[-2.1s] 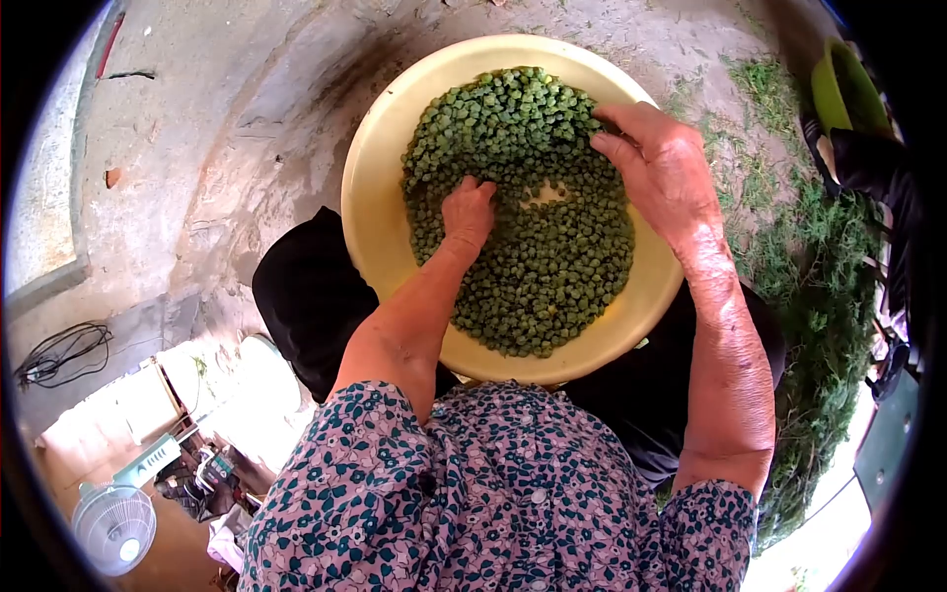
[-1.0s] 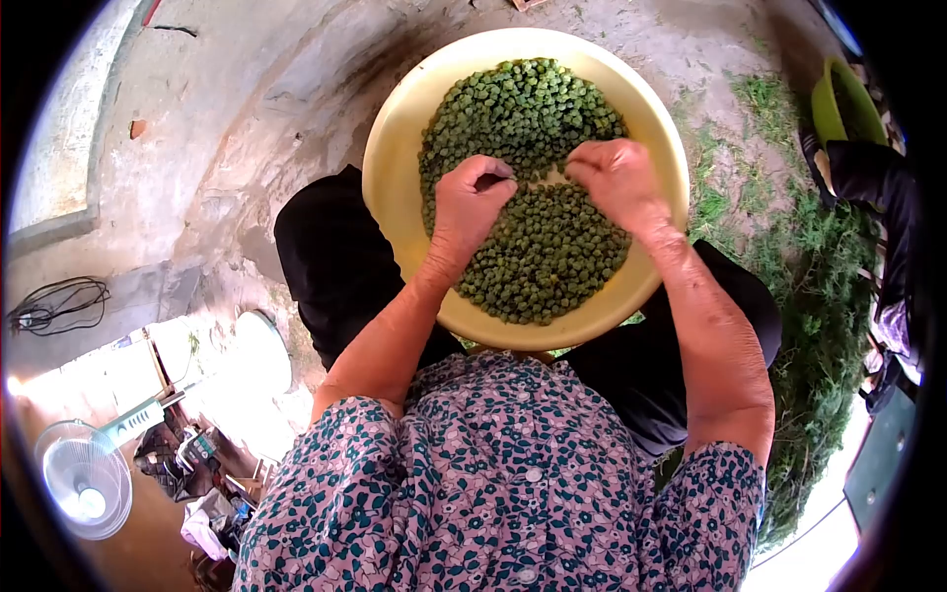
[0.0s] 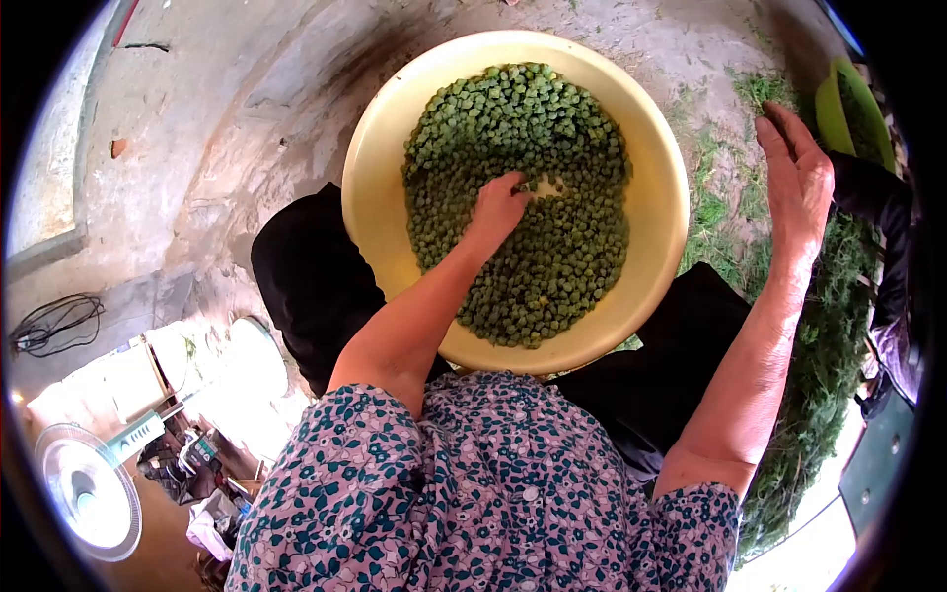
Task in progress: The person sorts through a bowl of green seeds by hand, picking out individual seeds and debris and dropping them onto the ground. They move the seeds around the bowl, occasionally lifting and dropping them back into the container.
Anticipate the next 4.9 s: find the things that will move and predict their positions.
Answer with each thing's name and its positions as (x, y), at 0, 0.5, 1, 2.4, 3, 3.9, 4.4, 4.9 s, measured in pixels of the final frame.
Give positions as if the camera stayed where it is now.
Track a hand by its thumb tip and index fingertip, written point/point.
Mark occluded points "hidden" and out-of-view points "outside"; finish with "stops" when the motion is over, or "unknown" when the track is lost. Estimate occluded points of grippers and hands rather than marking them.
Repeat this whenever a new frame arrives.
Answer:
left hand: (525, 194)/(523, 182) (549, 169)/(547, 175) (533, 176)/(533, 182) (596, 222)/(590, 227) (535, 175)/(528, 166) (481, 220)/(475, 208) (455, 211)/(446, 194) (452, 207)/(467, 198)
right hand: (764, 118)/(772, 103) (762, 120)/(769, 104) (695, 129)/(691, 108) (653, 116)/(652, 94) (741, 112)/(743, 89) (720, 106)/(718, 85) (718, 110)/(715, 90) (716, 114)/(713, 93)

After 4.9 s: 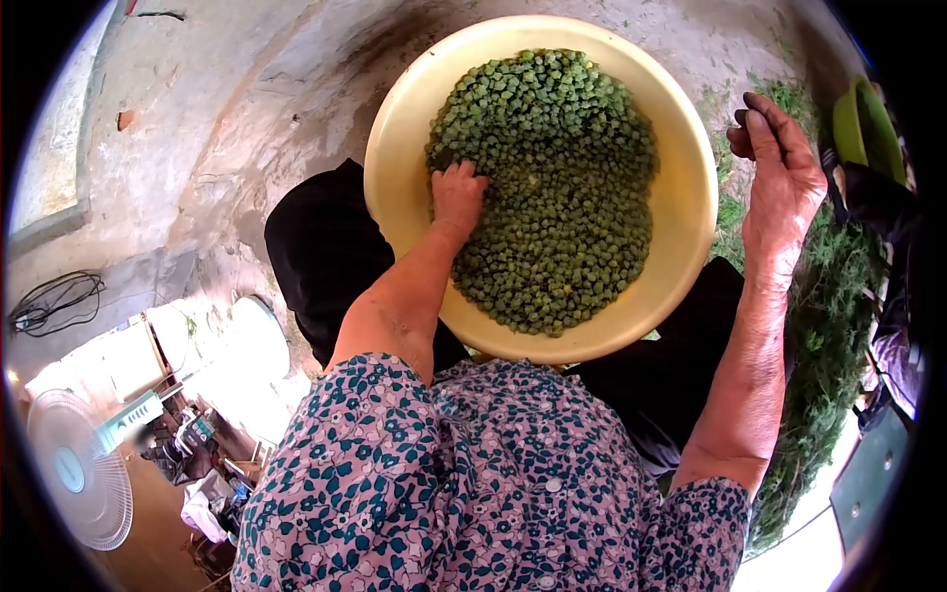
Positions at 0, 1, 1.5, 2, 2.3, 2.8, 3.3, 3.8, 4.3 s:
pile of green seeds: (542, 189) (549, 186) (532, 205) (532, 205) (532, 205) (512, 188) (525, 190) stops
left hand: (470, 190)/(486, 183) (508, 194)/(504, 196) (510, 206)/(522, 205) (414, 118)/(427, 111) (353, 12)/(366, 10) (340, 11)/(350, 11) (337, 9)/(348, 7) (334, 7)/(342, 6) (339, 2)/(348, 1)
right hand: (753, 118)/(750, 97) (721, 144)/(716, 126) (517, 233)/(512, 228) (679, 207)/(663, 200) (761, 170)/(743, 157) (496, 230)/(483, 215) (525, 230)/(525, 211) (608, 245)/(600, 222) (484, 232)/(498, 214)

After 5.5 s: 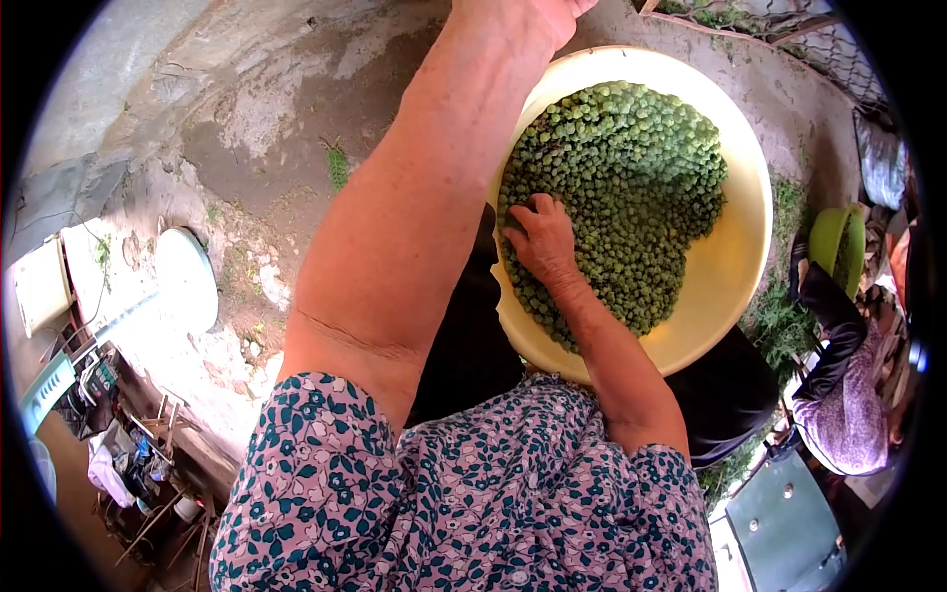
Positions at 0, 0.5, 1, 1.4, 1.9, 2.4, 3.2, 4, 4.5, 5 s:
pile of green seeds: (607, 210) (607, 211) (609, 211) (609, 210) (614, 215) (624, 224) (614, 215) (618, 213) (618, 212) (610, 213)
right hand: (517, 229)/(518, 213) (546, 226)/(551, 212) (527, 220)/(534, 213) (525, 220)/(532, 213) (563, 224)/(566, 225) (798, 266)/(805, 261) (594, 235)/(594, 217) (544, 281)/(547, 245) (532, 222)/(526, 200) (560, 224)/(556, 206)

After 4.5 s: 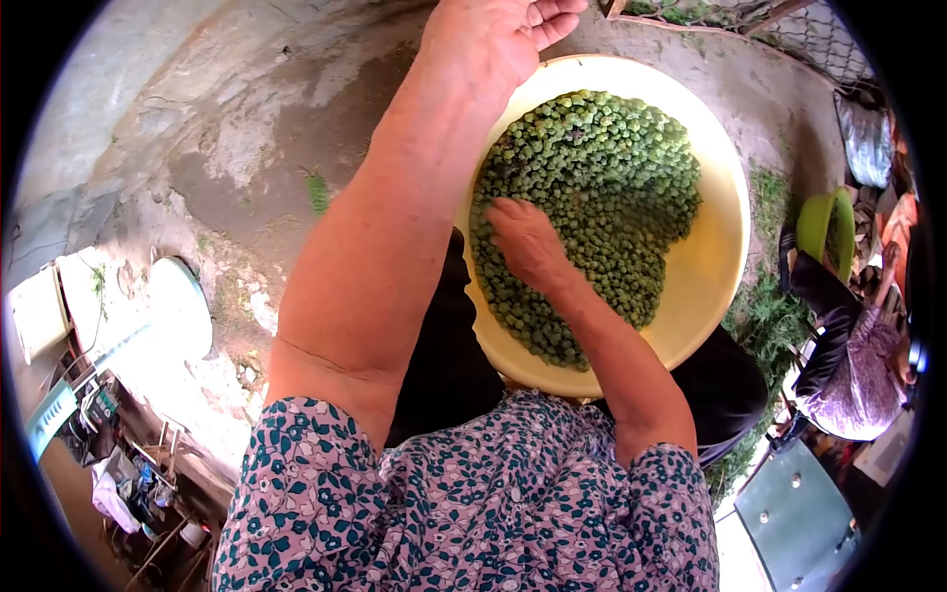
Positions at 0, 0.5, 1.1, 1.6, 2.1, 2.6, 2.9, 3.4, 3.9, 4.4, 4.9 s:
right hand: (501, 237)/(493, 216) (531, 237)/(526, 219) (521, 251)/(518, 241) (568, 246)/(564, 239) (567, 221)/(558, 214) (574, 217)/(573, 210) (698, 226)/(699, 220) (693, 221)/(694, 213) (541, 194)/(534, 178) (502, 204)/(498, 187) (581, 250)/(591, 242)

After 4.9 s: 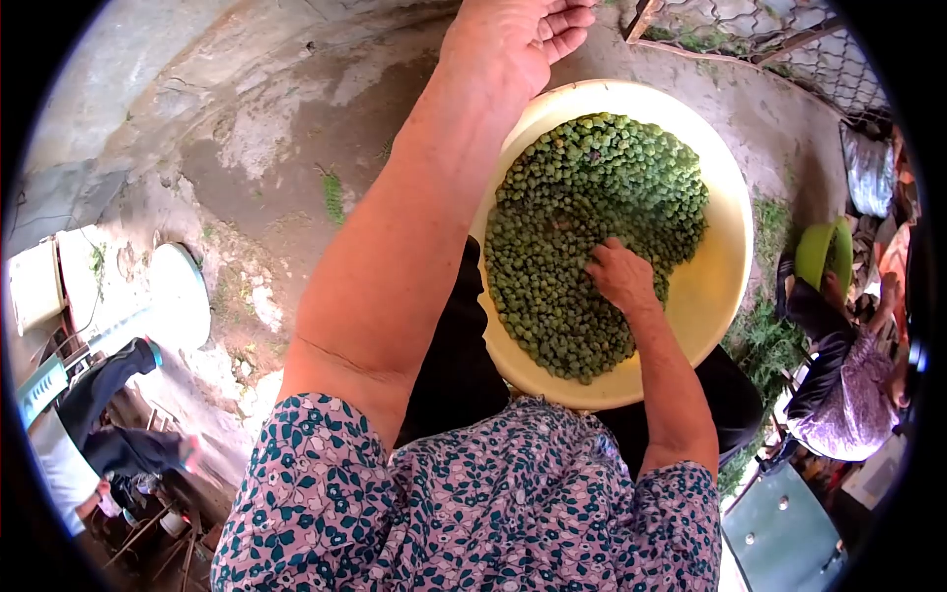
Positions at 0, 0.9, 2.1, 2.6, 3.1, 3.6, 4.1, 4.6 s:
left hand: outside outside (632, 208)/(633, 186) (636, 173)/(634, 157) (644, 197)/(649, 168) (636, 255)/(637, 240) (569, 331)/(591, 317) (485, 259)/(481, 217)
right hand: (590, 266)/(599, 259) (550, 215)/(545, 221) (632, 199)/(623, 195) (668, 183)/(653, 167) (670, 194)/(671, 177) (664, 256)/(657, 252) (796, 345)/(797, 335) (757, 329)/(761, 315)

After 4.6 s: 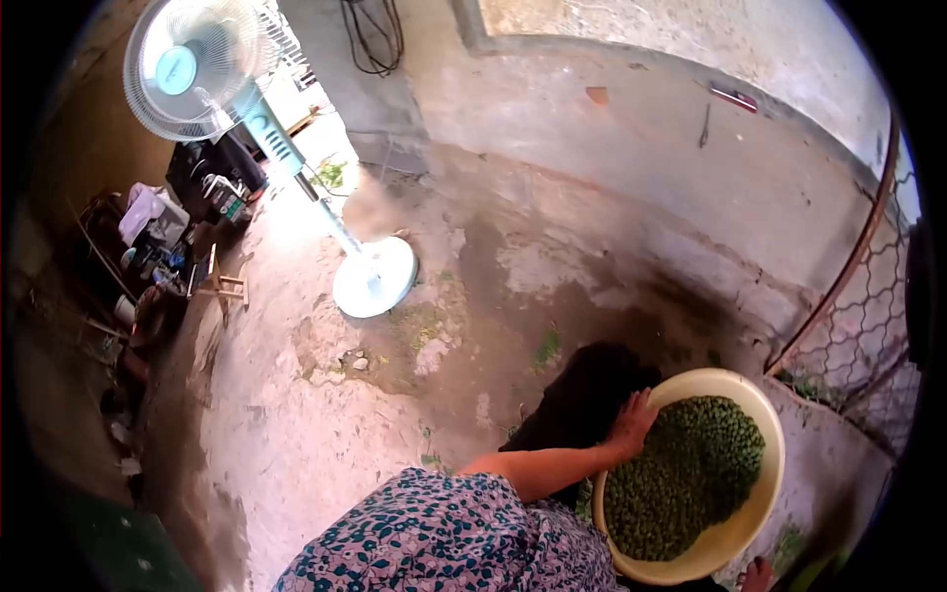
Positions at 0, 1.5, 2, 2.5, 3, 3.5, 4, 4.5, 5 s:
left hand: (638, 427)/(654, 404) (638, 420)/(637, 399) (646, 433)/(663, 424) (660, 439)/(667, 419) (668, 507)/(686, 495) (762, 334)/(760, 333) (749, 294)/(749, 297) stops
right hand: (754, 565)/(759, 563) (616, 556)/(621, 549) (621, 557)/(628, 549) (644, 540)/(653, 535) (647, 537)/(651, 536) (649, 509)/(656, 504) (678, 438)/(689, 422) (667, 448)/(673, 446) (682, 416)/(681, 422)

